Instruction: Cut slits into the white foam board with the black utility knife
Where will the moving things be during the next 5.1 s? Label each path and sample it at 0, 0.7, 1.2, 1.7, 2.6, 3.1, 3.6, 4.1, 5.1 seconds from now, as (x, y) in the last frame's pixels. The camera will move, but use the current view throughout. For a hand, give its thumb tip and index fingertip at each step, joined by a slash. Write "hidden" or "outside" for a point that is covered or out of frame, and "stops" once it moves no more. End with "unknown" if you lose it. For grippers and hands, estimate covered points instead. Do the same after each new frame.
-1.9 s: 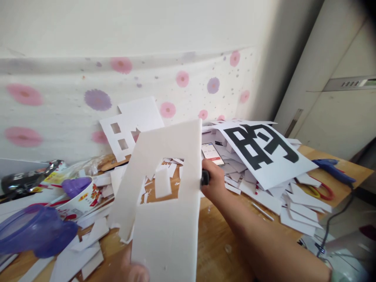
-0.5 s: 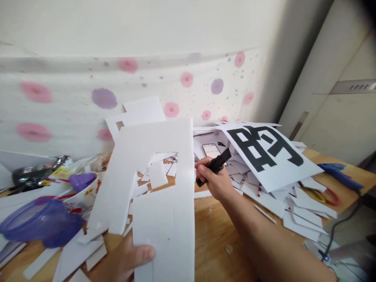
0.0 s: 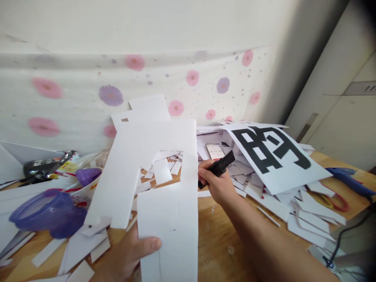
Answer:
white foam board with cutouts: (152, 180) (123, 174) (132, 172) (144, 176) (150, 211) (154, 215) stops
black utility knife: (217, 168) (190, 183) (192, 182) (194, 183) (193, 183) (213, 184) (230, 242) (224, 253) outside
left hand: (160, 239)/(167, 216) (159, 214)/(158, 199) (159, 209)/(161, 200) (158, 206)/(158, 199) (177, 250)/(168, 280) outside/(191, 268) outside/(195, 262) outside/(195, 262) outside/(194, 260)
right hand: (198, 171)/(201, 175) (174, 189)/(179, 190) (177, 188)/(183, 188) (178, 187)/(184, 186) (185, 179)/(179, 171) (209, 169)/(194, 171) (201, 245)/(198, 226) (202, 248)/(197, 236) outside/(210, 266)

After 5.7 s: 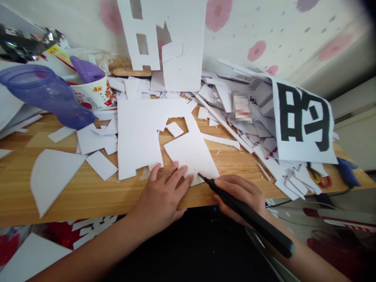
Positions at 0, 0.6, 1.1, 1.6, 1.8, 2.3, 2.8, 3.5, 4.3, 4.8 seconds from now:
white foam board with cutouts: (160, 139) (160, 139) (160, 139) (160, 139) (160, 139) (159, 133) (145, 103) (131, 48) (146, 67) (134, 72)
black utility knife: (247, 213) (238, 206) (244, 222) (260, 192) (265, 182) (223, 168) (228, 173) (221, 130) (223, 132) (221, 137)
left hand: (184, 207)/(192, 178) (185, 206)/(193, 178) (181, 202)/(192, 177) (184, 202)/(193, 179) (186, 194)/(185, 178) (180, 184)/(182, 170) (182, 156)/(177, 144) (164, 110)/(162, 105) (170, 116)/(168, 115) (164, 112)/(162, 108)

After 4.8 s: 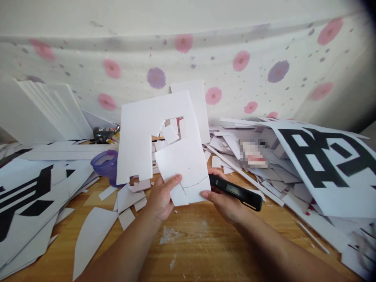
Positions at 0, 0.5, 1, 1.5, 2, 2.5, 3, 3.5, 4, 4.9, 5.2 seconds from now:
white foam board with cutouts: (163, 143) (167, 149) (163, 146) (153, 142) (144, 132) (146, 133) (146, 134) (147, 137) (144, 138) (133, 134) (153, 142)
black utility knife: (235, 192) (230, 201) (233, 206) (238, 189) (277, 198) (275, 205) (270, 212) (264, 212) (247, 224) (254, 222) (245, 191)
left hand: (183, 173)/(182, 167) (186, 177)/(186, 169) (184, 174)/(181, 165) (180, 172)/(176, 161) (183, 173)/(174, 159) (184, 174)/(175, 160) (184, 173)/(176, 159) (184, 172)/(175, 160) (182, 172)/(176, 161) (178, 169)/(172, 159) (180, 172)/(175, 160)
right hand: (203, 193)/(207, 175) (202, 188)/(206, 172) (205, 188)/(207, 175) (216, 177)/(221, 164) (232, 180)/(231, 170) (228, 184)/(228, 176) (224, 189)/(224, 180) (221, 191)/(220, 181) (213, 199)/(214, 186) (213, 202)/(213, 191) (219, 180)/(225, 163)

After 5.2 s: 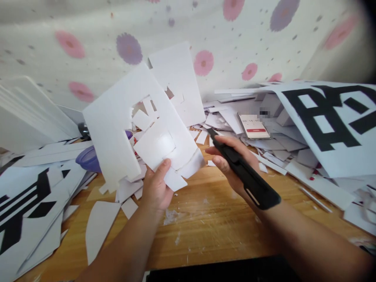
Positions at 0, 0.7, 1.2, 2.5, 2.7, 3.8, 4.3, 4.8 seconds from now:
white foam board with cutouts: (138, 129) (135, 143) (131, 140) (124, 143) (107, 148) (143, 140) (145, 140) (147, 141)
black utility knife: (242, 168) (230, 174) (231, 186) (232, 199) (240, 201) (262, 162) (255, 160) (257, 165)
small white foam offcut: (193, 166) (194, 172) (196, 171) (199, 175) (208, 183) (213, 176) stops
left hand: (170, 158)/(164, 145) (168, 157)/(159, 147) (166, 158)/(159, 149) (168, 158)/(163, 152) (156, 153)/(150, 146) (182, 163)/(176, 153) stops
right hand: (212, 160)/(218, 141) (204, 166)/(209, 156) (204, 168)/(210, 164) (208, 179)/(207, 178) (215, 185)/(219, 184) (213, 171)/(213, 171) (211, 171)/(213, 171) (210, 175)/(212, 175)

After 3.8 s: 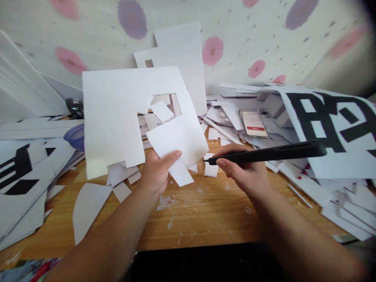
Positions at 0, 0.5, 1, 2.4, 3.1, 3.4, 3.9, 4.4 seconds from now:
white foam board with cutouts: (143, 121) (145, 122) (147, 123) (145, 130) (143, 124) (145, 126) (141, 121) (138, 118)
black utility knife: (266, 154) (259, 152) (260, 157) (256, 160) (254, 162) (253, 166) (253, 169) (252, 172)
right hand: (215, 160)/(214, 160) (212, 160)/(214, 161) (211, 164)/(213, 165) (209, 164)/(209, 163) (207, 166)/(208, 165) (206, 170)/(206, 165) (204, 172)/(205, 166) (203, 173)/(204, 168)

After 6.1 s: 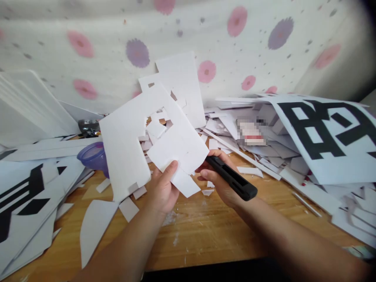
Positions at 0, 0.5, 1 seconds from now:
white foam board with cutouts: (150, 141) (152, 140) (131, 129)
black utility knife: (230, 177) (230, 183) (242, 164)
right hand: (201, 172)/(208, 156) (196, 179)/(204, 165) (215, 168)/(217, 150)

